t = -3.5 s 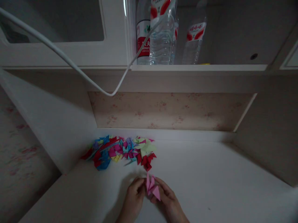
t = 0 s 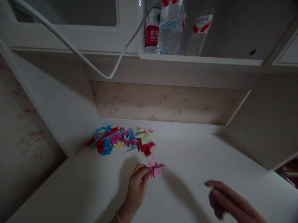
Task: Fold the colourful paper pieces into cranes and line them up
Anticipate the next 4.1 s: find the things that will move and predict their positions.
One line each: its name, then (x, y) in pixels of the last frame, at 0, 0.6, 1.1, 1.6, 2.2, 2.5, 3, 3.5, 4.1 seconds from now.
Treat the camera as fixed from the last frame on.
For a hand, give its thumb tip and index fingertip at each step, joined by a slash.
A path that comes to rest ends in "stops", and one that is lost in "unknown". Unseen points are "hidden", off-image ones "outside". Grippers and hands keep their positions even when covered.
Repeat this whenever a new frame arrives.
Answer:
pink paper crane: (156, 168) (155, 170) (154, 175) (157, 171) (155, 170) (171, 154) (189, 145) (188, 143) (183, 138)
left hand: (149, 171)/(153, 175) (148, 170)/(152, 168) (149, 169)/(151, 166) (152, 170)/(152, 167) (152, 171)/(151, 168) (154, 172)/(152, 170) (155, 175)/(156, 176) (157, 176)/(157, 178) (157, 180)/(158, 182)
right hand: (212, 181)/(208, 174) (162, 171)/(156, 167) (160, 172)/(154, 172) (162, 170)/(157, 170) (160, 171)/(158, 170) (174, 154)/(173, 157) (192, 145)/(190, 146) (192, 143)/(190, 143) (185, 137)/(185, 137)

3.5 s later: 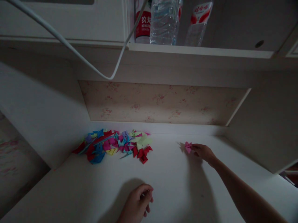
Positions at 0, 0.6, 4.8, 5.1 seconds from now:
pink paper crane: (188, 147) (182, 140) stops
left hand: (154, 191)/(154, 192) (154, 194)/(156, 196) (153, 193)/(154, 194) (150, 190)/(151, 187)
right hand: (192, 148)/(190, 147) (185, 140)/(184, 140) (149, 154)/(146, 151) (153, 154)/(151, 156)

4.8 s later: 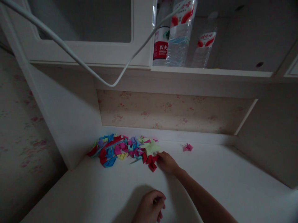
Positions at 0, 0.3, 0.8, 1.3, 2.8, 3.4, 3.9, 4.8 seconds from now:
red folded paper piece: (155, 158) (161, 157) (166, 191) (164, 189) (160, 180) stops
left hand: (166, 199)/(166, 201) (163, 196)/(163, 193) (160, 191)/(162, 182) (159, 186)/(159, 186) (155, 182)/(156, 183) (156, 183)/(156, 185) stops
right hand: (159, 160)/(156, 157) (164, 160)/(161, 162) (166, 186)/(161, 189) (174, 179)/(164, 179) (168, 181)/(164, 185) stops

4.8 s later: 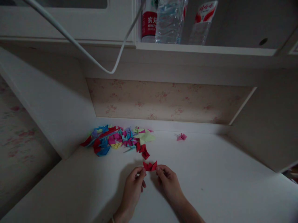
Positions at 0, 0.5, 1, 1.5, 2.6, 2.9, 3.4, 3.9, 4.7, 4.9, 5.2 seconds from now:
red folded paper piece: (150, 167) (150, 167) (150, 167) (149, 170) (152, 169) (171, 151) (183, 145) stops
left hand: (145, 169)/(146, 172) (145, 169)/(146, 172) (145, 169)/(146, 172) (144, 170)/(145, 172) (147, 170)/(147, 172) (145, 169)/(146, 174) (146, 170)/(147, 175) (146, 170)/(147, 175) stops
right hand: (157, 168)/(154, 171) (157, 168)/(155, 172) (157, 168)/(154, 172) (156, 168)/(152, 168) (158, 169)/(156, 171) (177, 151)/(174, 152) (188, 144)/(186, 144) (190, 143)/(188, 143) stops

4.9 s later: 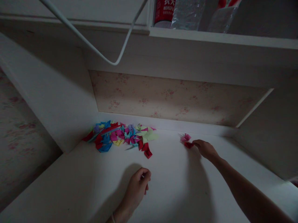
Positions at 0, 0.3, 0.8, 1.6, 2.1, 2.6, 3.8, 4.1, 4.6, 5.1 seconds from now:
red folded paper piece: (148, 153) (148, 153) (148, 153) (157, 159) (156, 172) (158, 170) (159, 168) (159, 168) (159, 170) (161, 165)
left hand: (151, 172)/(151, 177) (151, 172)/(151, 177) (149, 168)/(150, 170) (152, 164)/(155, 164) (153, 170)/(151, 163) (152, 167)/(150, 163) (153, 168)/(154, 170) (154, 169)/(154, 172) (155, 172)/(155, 175) (157, 167)/(157, 168)
right hand: (195, 144)/(191, 143) (196, 144)/(192, 143) (189, 151)/(186, 150) (166, 167)/(164, 159) (163, 172)/(159, 172) (165, 171)/(160, 172) (166, 171)/(161, 171) (166, 171)/(161, 172) (167, 171)/(162, 171) (186, 174)/(180, 175)

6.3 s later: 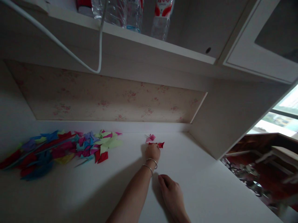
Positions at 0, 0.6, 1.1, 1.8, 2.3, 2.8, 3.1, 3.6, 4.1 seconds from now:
red folded paper piece: (101, 157) (101, 157) (101, 157) (102, 154) (101, 182) (111, 181) (110, 187) (112, 184) (112, 184)
left hand: (158, 146)/(158, 147) (160, 148)/(158, 150) (117, 156)/(116, 159) (99, 159)/(100, 162) (92, 182)/(100, 180) (102, 186)/(107, 180) (102, 186)/(107, 183) (102, 187)/(107, 187) (103, 187)/(107, 187)
right hand: (160, 176)/(157, 179) (160, 176)/(157, 179) (159, 178)/(157, 179) (158, 179)/(157, 180) (114, 191)/(118, 173) (114, 186)/(110, 189) (113, 187)/(110, 190) (116, 184)/(113, 188) (117, 183)/(114, 186)

